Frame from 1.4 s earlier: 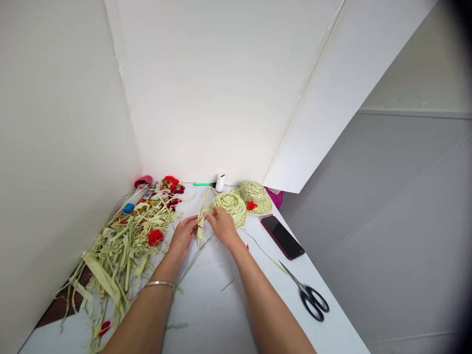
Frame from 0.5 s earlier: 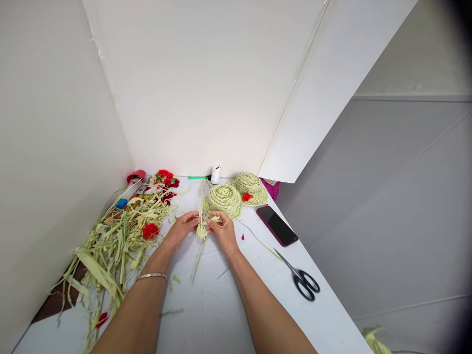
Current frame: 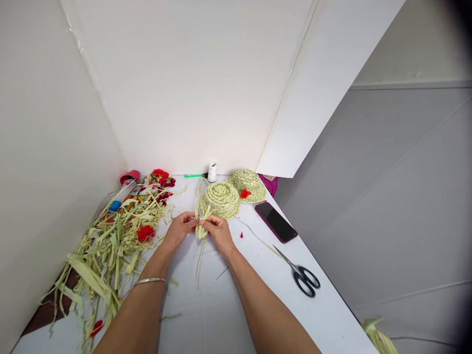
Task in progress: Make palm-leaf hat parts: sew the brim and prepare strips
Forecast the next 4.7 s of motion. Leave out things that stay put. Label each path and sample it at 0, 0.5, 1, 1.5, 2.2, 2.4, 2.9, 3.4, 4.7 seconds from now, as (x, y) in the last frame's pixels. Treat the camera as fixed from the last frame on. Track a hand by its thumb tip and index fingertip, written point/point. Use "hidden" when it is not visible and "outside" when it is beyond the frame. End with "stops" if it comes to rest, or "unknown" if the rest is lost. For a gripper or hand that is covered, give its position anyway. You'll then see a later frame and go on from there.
palm-leaf braid with loose ends: (201, 224) (203, 224) (206, 223) (212, 219) (204, 224) (198, 226) stops
left hand: (202, 220)/(200, 219) (203, 222)/(203, 225) (203, 223)/(202, 226) (210, 225)/(205, 228) (195, 232)/(189, 230) (195, 229)/(187, 228) (198, 228)/(187, 228) (197, 229)/(187, 228) (194, 228)/(185, 227)
right hand: (201, 221)/(202, 226) (206, 218)/(206, 224) (208, 217)/(209, 224) (214, 213)/(215, 219) (214, 229)/(216, 232) (228, 272)/(225, 277) (229, 285)/(229, 290) (231, 247)/(226, 252) (203, 218)/(202, 222)

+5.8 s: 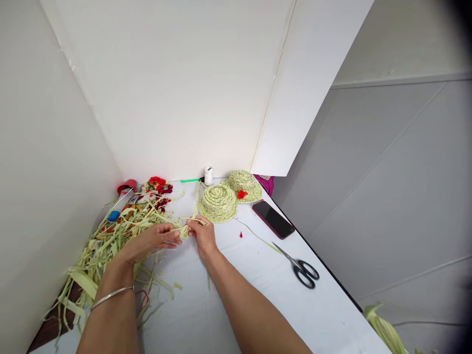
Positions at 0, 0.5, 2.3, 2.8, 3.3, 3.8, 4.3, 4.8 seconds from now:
palm-leaf braid with loose ends: (184, 230) (187, 230) (195, 225) (211, 234) (187, 224) (179, 238) (180, 230) (189, 238)
left hand: (180, 232)/(176, 237) (185, 239)/(183, 242) (172, 210)/(163, 221) (199, 221)/(201, 216) (196, 224)/(192, 226) (175, 245)/(171, 243) (178, 230)/(178, 234) (191, 256)/(190, 261)
right hand: (187, 220)/(191, 221) (189, 220)/(192, 221) (191, 222)/(194, 218) (171, 239)/(173, 237) (174, 226)/(171, 229) (180, 234)/(180, 230) (174, 242)/(170, 227) (190, 221)/(184, 224)

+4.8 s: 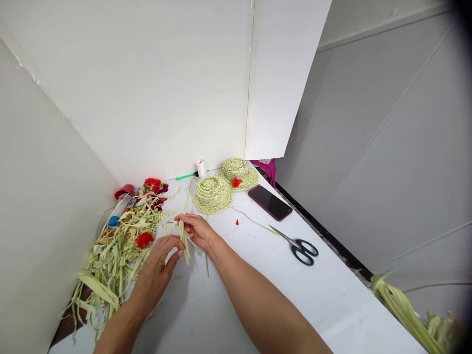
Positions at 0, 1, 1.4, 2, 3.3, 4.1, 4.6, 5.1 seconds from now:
palm-leaf braid with loose ends: (183, 232) (182, 233) (183, 242) (211, 222) stops
bundle of palm leaves: (400, 309) (400, 309) (400, 309) (400, 309) (400, 309) (432, 336) (459, 335) outside
left hand: (182, 249)/(183, 254) (157, 191)/(146, 178) (181, 220)/(181, 216) (214, 244)/(213, 247) (213, 248)/(212, 249) stops
right hand: (180, 216)/(177, 220) (173, 222)/(173, 227) (170, 227)/(172, 234) (460, 312)/(463, 330) outside (403, 322)/(426, 319) (439, 326)/(466, 329) outside

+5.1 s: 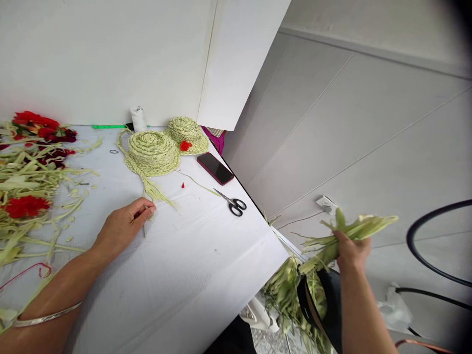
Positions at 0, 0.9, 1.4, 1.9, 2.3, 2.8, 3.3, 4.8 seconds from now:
bundle of palm leaves: (348, 236) (93, 264) (99, 255) (82, 250) (69, 256) (100, 244) (96, 243) (90, 244)
left hand: (154, 210)/(153, 214) outside/(79, 210) (41, 233)/(47, 222) outside unknown
right hand: (336, 227)/(350, 229) (67, 262)/(81, 226) (124, 224)/(127, 201) (58, 312)/(41, 263) (87, 265)/(79, 255) (138, 207)/(130, 203) (112, 207)/(114, 207) (243, 207)/(232, 199)

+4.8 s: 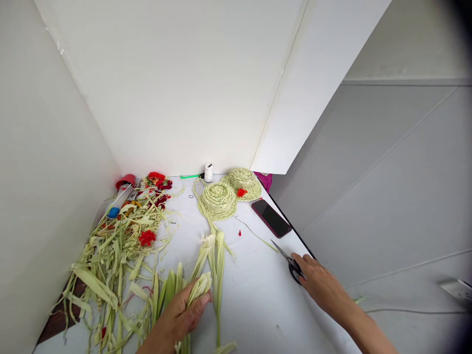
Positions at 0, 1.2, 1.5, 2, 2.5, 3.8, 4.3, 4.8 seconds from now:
black-handled scissors: (291, 264) (234, 327) (232, 335) (226, 335) (225, 338) (202, 312) (217, 331) (211, 307)
bundle of palm leaves: (195, 297) (201, 310) (204, 313) (200, 317) (198, 325) hidden hidden (150, 304)
left hand: (211, 291)/(211, 303) (208, 308)/(207, 335) (213, 312)/(209, 345) (212, 311)/(203, 346) (213, 316)/(202, 353) unknown
right hand: (308, 274)/(291, 258) outside/(223, 343) outside/(223, 333) outside/(230, 344) outside/(232, 352) (207, 333)/(200, 317) (228, 336)/(224, 334) (216, 318)/(206, 299)

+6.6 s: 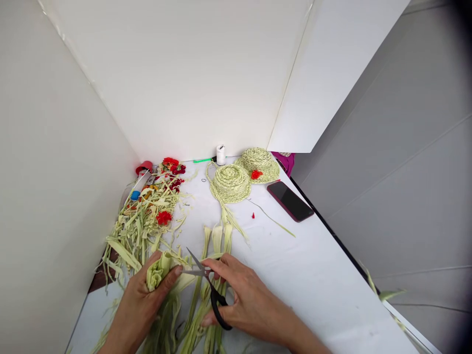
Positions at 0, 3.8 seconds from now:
bundle of palm leaves: (158, 275) (155, 288)
left hand: (181, 267)/(175, 271) (175, 283)/(170, 291)
right hand: (204, 328)/(202, 264) (205, 316)/(212, 289)

